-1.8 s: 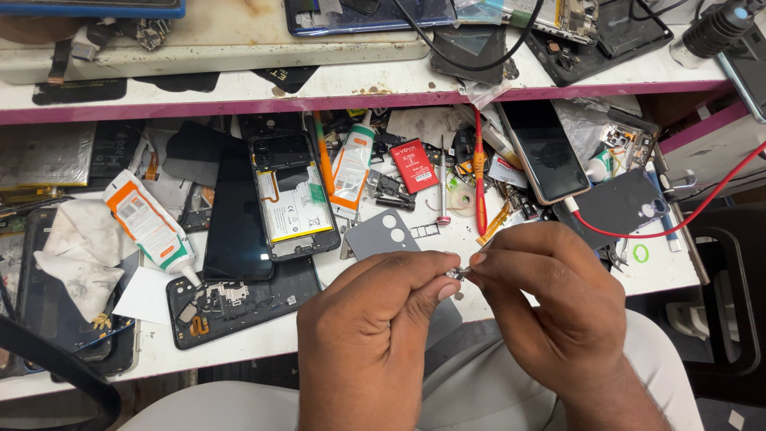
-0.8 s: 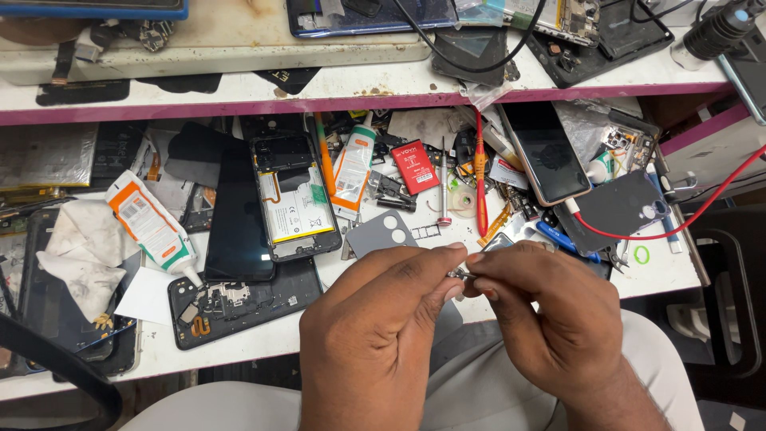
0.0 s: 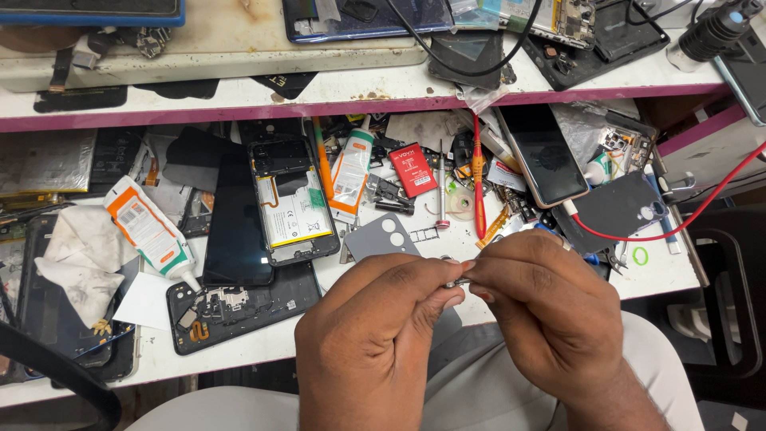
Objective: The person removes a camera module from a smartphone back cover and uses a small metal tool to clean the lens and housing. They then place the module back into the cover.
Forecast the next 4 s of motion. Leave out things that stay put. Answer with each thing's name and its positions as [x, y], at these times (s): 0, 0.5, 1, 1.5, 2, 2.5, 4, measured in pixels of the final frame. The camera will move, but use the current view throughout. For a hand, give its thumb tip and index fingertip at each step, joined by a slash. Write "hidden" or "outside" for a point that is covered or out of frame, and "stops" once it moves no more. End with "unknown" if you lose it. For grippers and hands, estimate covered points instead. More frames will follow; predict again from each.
thin metal scraping tool: [463, 280] [485, 285] [469, 280] [466, 278] [468, 279] [480, 266] [462, 283]
left hand: [455, 293]/[459, 263] [458, 288]/[449, 267] [456, 290]/[451, 269] [466, 295]/[451, 259] [456, 285]/[453, 275] [493, 328]/[476, 324] [454, 294]/[449, 275]
right hand: [479, 282]/[476, 271] [470, 289]/[483, 268] [476, 288]/[483, 272] [478, 282]/[481, 265] [477, 283]/[484, 266] [492, 271]/[498, 257] [466, 293]/[479, 267]

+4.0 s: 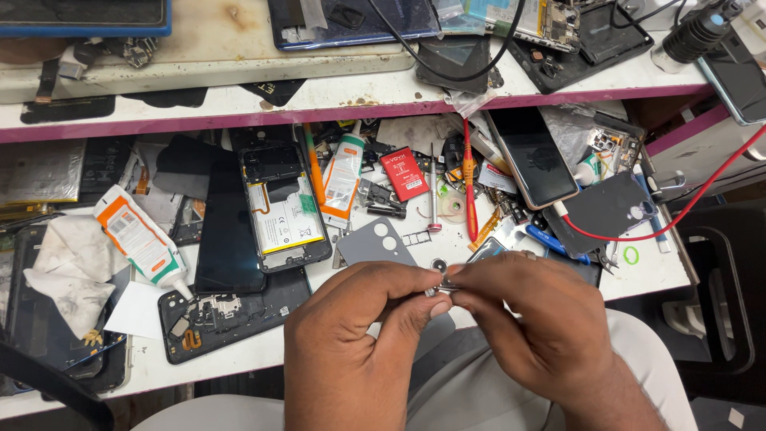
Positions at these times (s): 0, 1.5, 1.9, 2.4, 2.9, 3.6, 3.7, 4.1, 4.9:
left hand: [442, 298]/[436, 279] [442, 299]/[441, 278] [440, 297]/[441, 278] [434, 297]/[439, 279] [433, 295]/[441, 278] [436, 300]/[438, 277] [428, 301]/[436, 277] [426, 298]/[431, 278] [437, 296]/[431, 272]
right hand: [455, 297]/[467, 271] [467, 282]/[467, 270] [467, 283]/[471, 270] [467, 290]/[464, 267] [462, 286]/[469, 272] [469, 290]/[465, 275] [464, 294]/[466, 274] [460, 297]/[464, 283] [457, 298]/[469, 280]

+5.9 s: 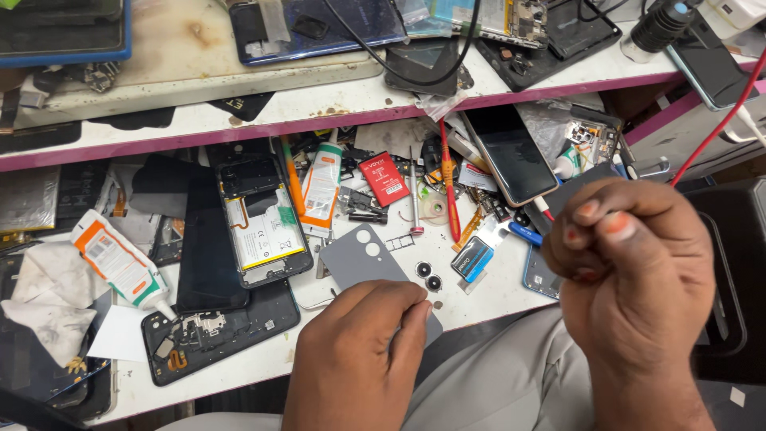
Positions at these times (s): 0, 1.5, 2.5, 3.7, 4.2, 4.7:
dual-lens camera ring module: [429, 277] [429, 277] [445, 273] [411, 259] [390, 255] [407, 280]
thin metal scraping tool: hidden hidden [500, 257] [478, 301] [470, 279] [464, 280]
left hand: [418, 311]/[416, 300] [417, 249]/[420, 233] [444, 303]/[410, 247] [405, 271]/[393, 232] [383, 267]/[380, 227] [399, 284]/[410, 243]
right hand: [617, 223]/[599, 232] [460, 296]/[463, 275] [463, 270]/[471, 266] [471, 276]/[439, 258] [450, 288]/[446, 254] [447, 287]/[451, 273]

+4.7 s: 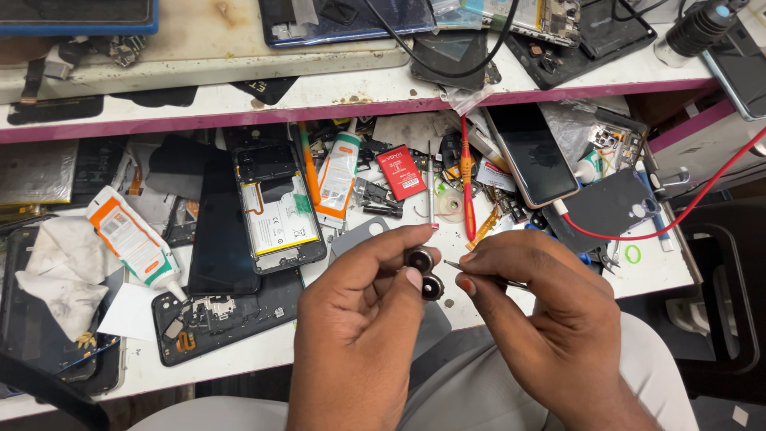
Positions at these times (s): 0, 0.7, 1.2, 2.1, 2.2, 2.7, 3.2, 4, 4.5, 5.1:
dual-lens camera ring module: [425, 273] [430, 264] [409, 274] [408, 281] [408, 283] [409, 289] [412, 287] [406, 271] [409, 271] [417, 249]
thin metal scraping tool: [485, 277] [473, 279] [472, 278] [448, 280] [448, 281] [444, 282] [476, 289] [479, 289] [481, 289] [469, 294]
left hand: [416, 277]/[430, 235] [440, 276]/[439, 238] [441, 276]/[435, 231] [437, 282]/[430, 261] [437, 284]/[431, 262] [439, 289]/[433, 271] [444, 289]/[442, 262] [432, 286]/[435, 247] [431, 288]/[432, 251] [425, 270]/[433, 249]
right hand: [466, 283]/[472, 269] [462, 290]/[463, 272] [461, 286]/[465, 271] [459, 295]/[459, 280] [459, 297]/[459, 282] [460, 299]/[459, 288] [464, 297]/[458, 275] [457, 292]/[459, 274] [461, 291]/[461, 269] [451, 295]/[465, 286]

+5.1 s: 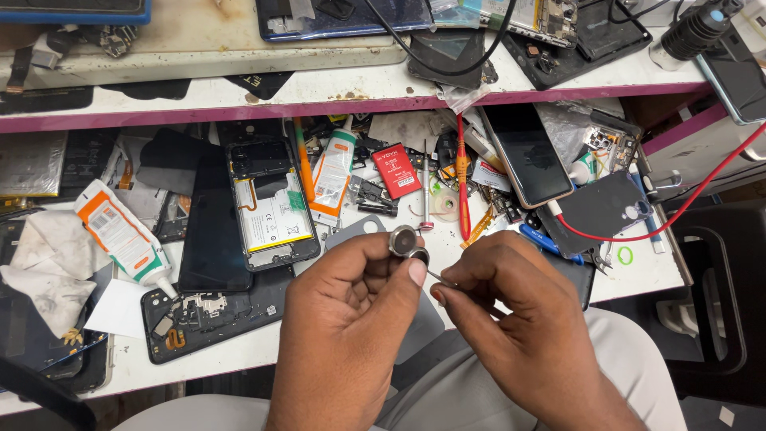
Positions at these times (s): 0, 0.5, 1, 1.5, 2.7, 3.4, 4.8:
dual-lens camera ring module: [409, 248] [406, 252] [410, 257] [410, 261] [428, 275] [413, 258] [409, 257]
thin metal scraping tool: [461, 293] [468, 294] [470, 295] [468, 293] [480, 287] [471, 291] [436, 282]
left hand: [417, 270]/[425, 249] [418, 272]/[424, 260] [422, 272]/[429, 271] [420, 278]/[429, 271] [438, 293]/[447, 288] [419, 273]/[433, 276] [421, 280]/[427, 279]
right hand: [443, 294]/[457, 286] [442, 296]/[449, 283] [445, 298]/[449, 281] [446, 296]/[455, 279] [456, 285]/[481, 273] [452, 299]/[458, 282] [447, 292]/[440, 304]

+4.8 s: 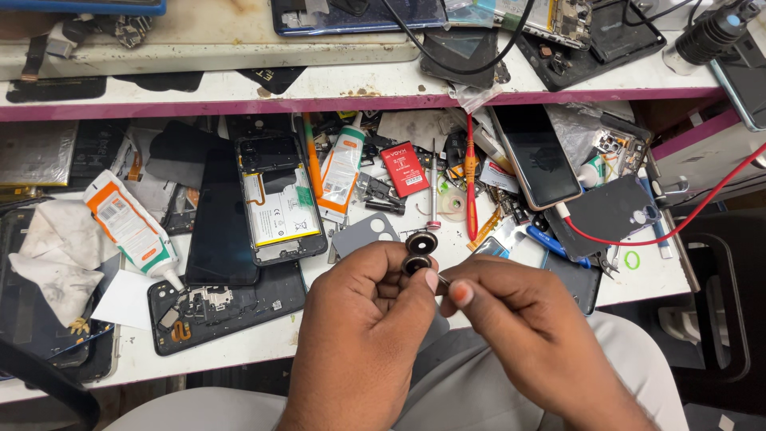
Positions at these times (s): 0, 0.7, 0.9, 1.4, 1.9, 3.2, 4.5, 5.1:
dual-lens camera ring module: [419, 254] [432, 263] [429, 263] [433, 255] [431, 256] [425, 269] [425, 257] [424, 262]
thin metal scraping tool: [444, 280] [456, 284] [454, 282] [458, 275] [461, 280] [451, 280] [455, 280] hidden
left hand: [430, 277]/[437, 277] [443, 283]/[445, 282] [442, 283]/[449, 293] [436, 281]/[449, 285] [440, 276]/[451, 277] [443, 284]/[447, 286] [440, 279]/[450, 278] [440, 278]/[445, 296]
right hand: [455, 290]/[447, 302] [457, 297]/[463, 294] [459, 297]/[467, 292] [468, 290]/[466, 279] [461, 288]/[468, 286] [457, 294]/[463, 286] [456, 302]/[447, 282] [458, 296]/[449, 298]

